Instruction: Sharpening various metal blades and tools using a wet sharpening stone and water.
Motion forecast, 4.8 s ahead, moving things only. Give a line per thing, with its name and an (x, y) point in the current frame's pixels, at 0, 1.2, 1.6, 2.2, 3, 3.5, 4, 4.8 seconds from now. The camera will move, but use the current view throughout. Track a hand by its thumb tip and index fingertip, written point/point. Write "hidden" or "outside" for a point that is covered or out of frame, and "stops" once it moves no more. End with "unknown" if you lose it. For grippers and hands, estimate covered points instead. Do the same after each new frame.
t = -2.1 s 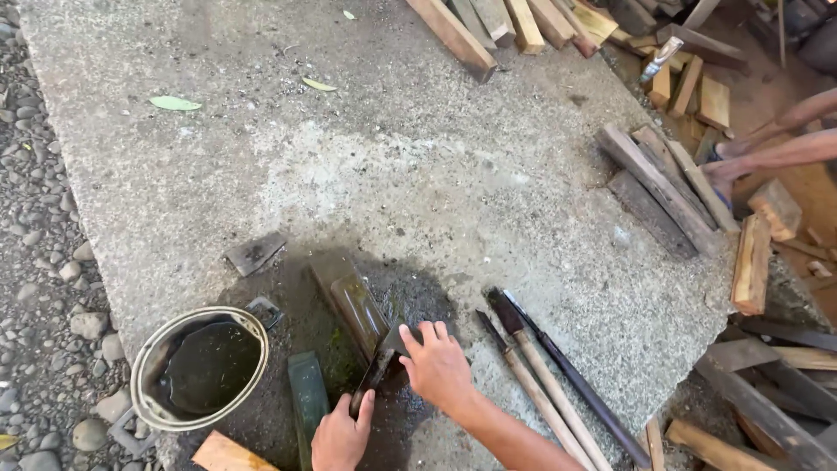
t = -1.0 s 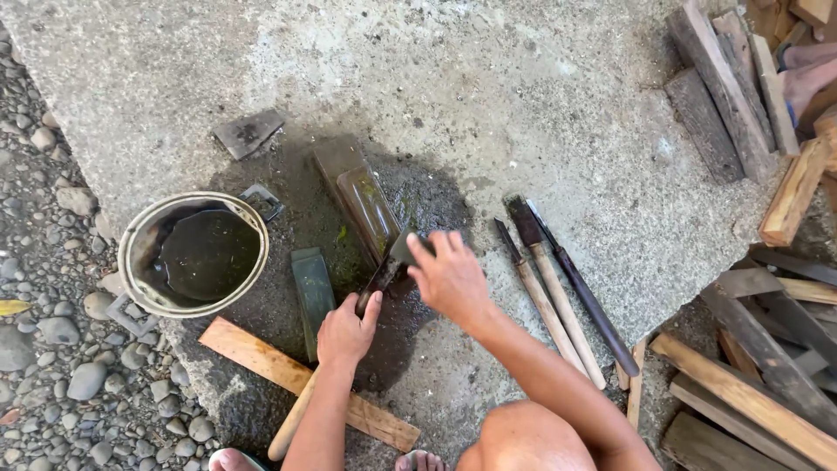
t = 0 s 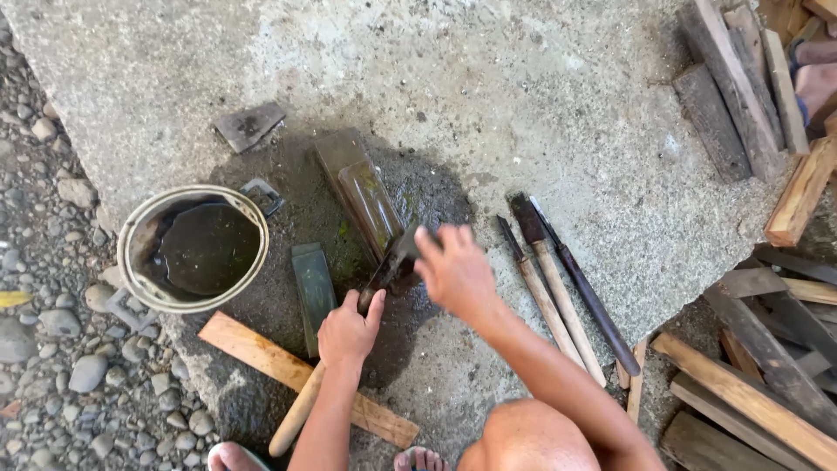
small dark rectangular whetstone: (429, 250) (420, 273) (434, 249) (420, 279) (432, 251) (426, 250) (418, 265) (418, 267)
right hand: (417, 265)/(421, 231) (406, 292)/(410, 258) (419, 262)/(426, 230) (405, 297)/(410, 262) (414, 264)/(423, 232) (411, 268)/(415, 232) (406, 284)/(405, 249) (408, 287)/(403, 254)

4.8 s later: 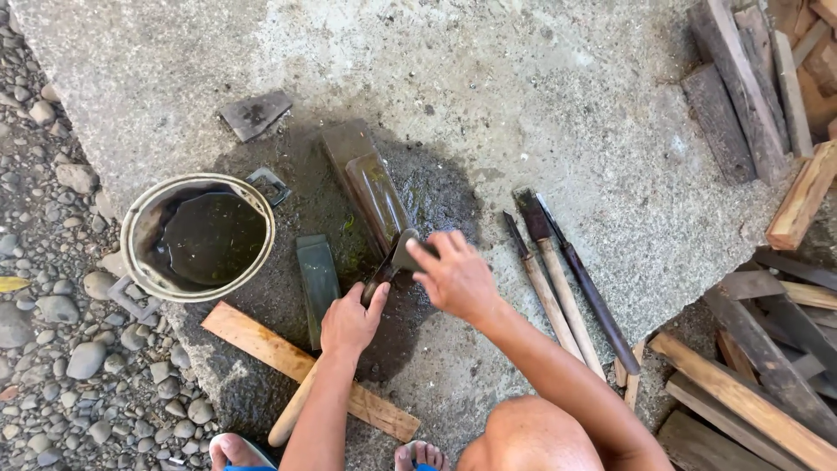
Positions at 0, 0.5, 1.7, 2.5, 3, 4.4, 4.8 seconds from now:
small dark rectangular whetstone: (426, 258) (433, 249) (433, 247) (437, 239) (434, 245) (438, 244) (434, 255)
right hand: (415, 277)/(411, 243) (421, 265)/(422, 231) (422, 264)/(422, 232) (424, 255)/(429, 220) (423, 263)/(422, 231) (423, 260)/(431, 227) (419, 271)/(426, 240)

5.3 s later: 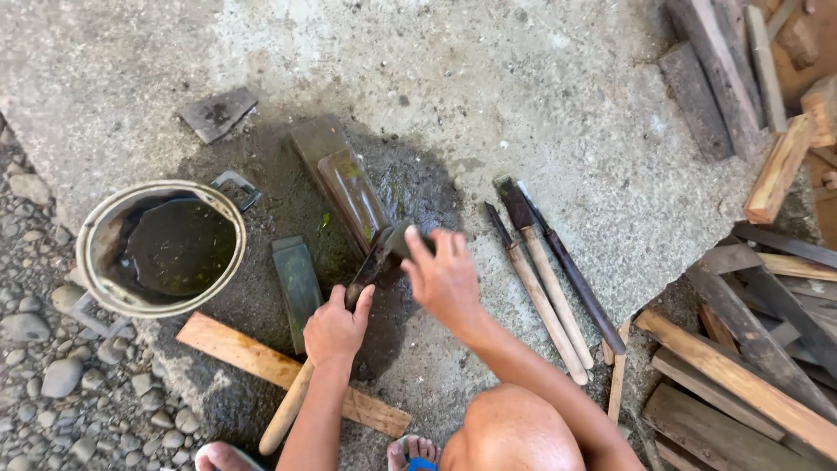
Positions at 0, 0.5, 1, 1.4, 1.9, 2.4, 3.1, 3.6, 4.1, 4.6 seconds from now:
right hand: (405, 261)/(412, 230) (409, 257)/(416, 224) (405, 253)/(413, 218) (403, 265)/(409, 231) (406, 260)/(412, 225) (405, 253)/(410, 218) (406, 254)/(411, 219) (404, 248)/(407, 213) stops

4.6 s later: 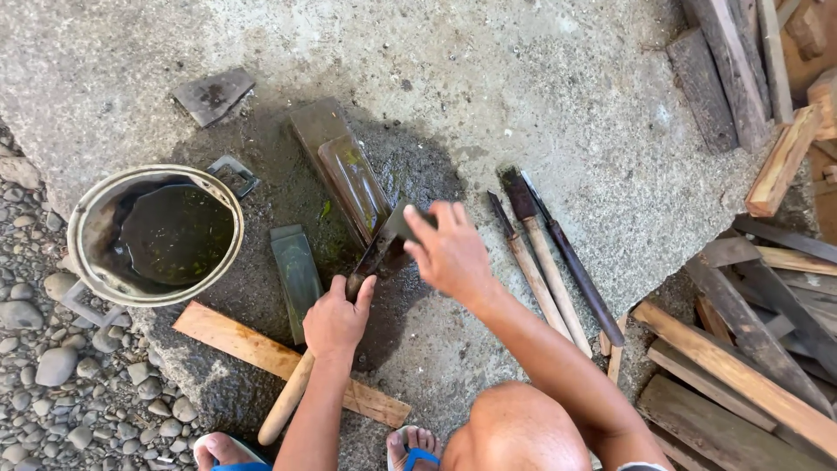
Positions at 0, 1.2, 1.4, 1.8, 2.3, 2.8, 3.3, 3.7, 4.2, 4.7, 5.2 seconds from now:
round-tipped chisel with long wooden handle: (328, 327) (329, 330) (326, 334) (329, 332) (327, 333) (328, 329) (329, 306) (333, 314) (328, 339) stops
small dark rectangular whetstone: (420, 228) (451, 241) (451, 253) (425, 267) (429, 254) (434, 247) (455, 264) (457, 277) (436, 232) (429, 241) (419, 234)
left hand: (372, 281)/(346, 295) (372, 281)/(346, 294) (371, 284)/(346, 295) (371, 281)/(346, 296) (371, 283)/(347, 295) (371, 283)/(344, 297) (337, 249)/(340, 268) (344, 256)/(343, 275) (373, 282)/(350, 295) stops
right hand: (407, 244)/(409, 208) (466, 214)/(435, 205) (452, 235)/(436, 208) (395, 283)/(388, 245) (394, 268)/(389, 231) (400, 254)/(397, 218) (486, 235)/(443, 233) (491, 268)/(440, 254) (419, 248)/(426, 211) (412, 254)/(416, 222) (404, 248)/(407, 216)

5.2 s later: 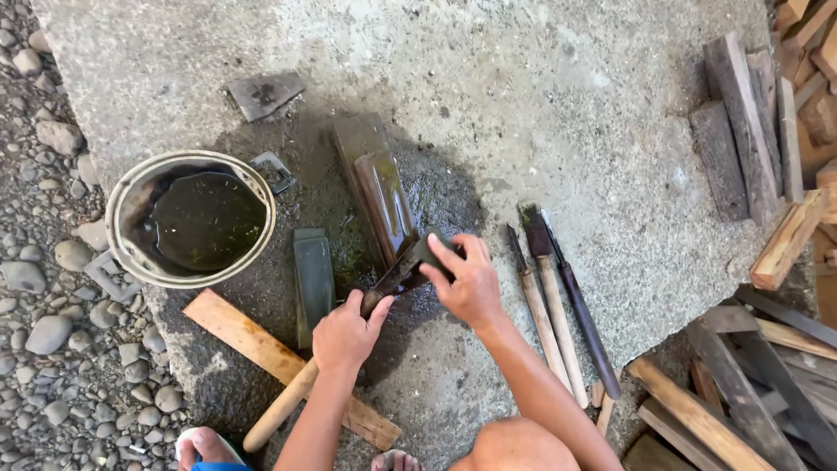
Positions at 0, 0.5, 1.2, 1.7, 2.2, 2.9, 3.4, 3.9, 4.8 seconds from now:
small dark rectangular whetstone: (441, 256) (436, 269) (434, 274) (435, 274) (437, 274) (443, 281) (444, 275) (445, 273) (446, 262)
right hand: (424, 268)/(432, 238) (417, 285)/(420, 257) (414, 291)/(418, 258) (417, 292)/(420, 264) (417, 293)/(419, 262) (416, 295)/(419, 264) (417, 290)/(419, 259) (416, 287)/(420, 255) (419, 278)/(424, 246)

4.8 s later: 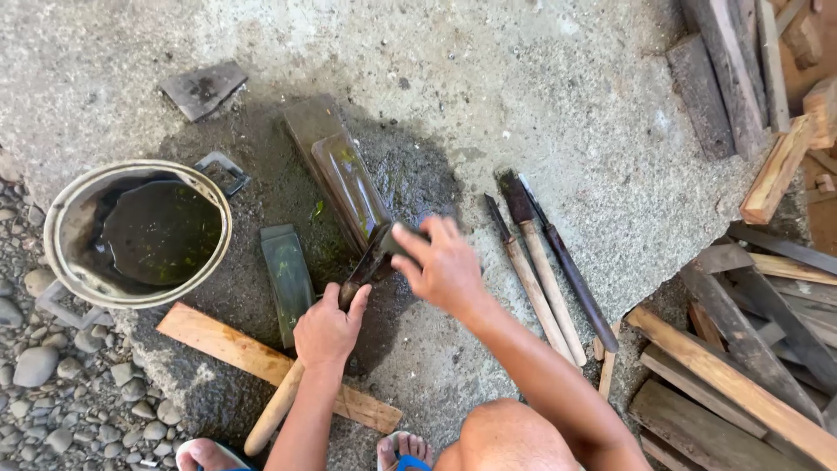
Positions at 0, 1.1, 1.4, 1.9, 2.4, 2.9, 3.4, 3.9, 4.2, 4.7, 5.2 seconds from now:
round-tipped chisel with long wooden handle: (322, 335) (321, 330) (357, 294) (359, 312) (377, 311) (360, 308) (367, 298) (375, 293) (395, 290) (406, 280) (426, 266)
small dark rectangular whetstone: (418, 245) (441, 225) (435, 257) (429, 269) (429, 269) (429, 269) (429, 269) (429, 269) (429, 269) (429, 269) hidden
left hand: (367, 288)/(340, 299) (363, 278)/(343, 290) (343, 242)/(355, 255) (110, 191)/(116, 204) (305, 245)/(309, 225) (305, 236)/(304, 213) (326, 261)/(314, 236) (358, 265)/(340, 248) (370, 259)/(351, 249) (384, 274)/(380, 254) (408, 265)/(409, 235)
right hand: (394, 263)/(396, 228) (428, 231)/(444, 198) (422, 254)/(437, 227) (336, 307)/(339, 256) (361, 302)/(363, 264) (349, 310)/(352, 265) (356, 303)/(364, 262) (365, 299)/(375, 258) (369, 293)/(391, 254) (385, 285)/(403, 248) (411, 274)/(423, 248)

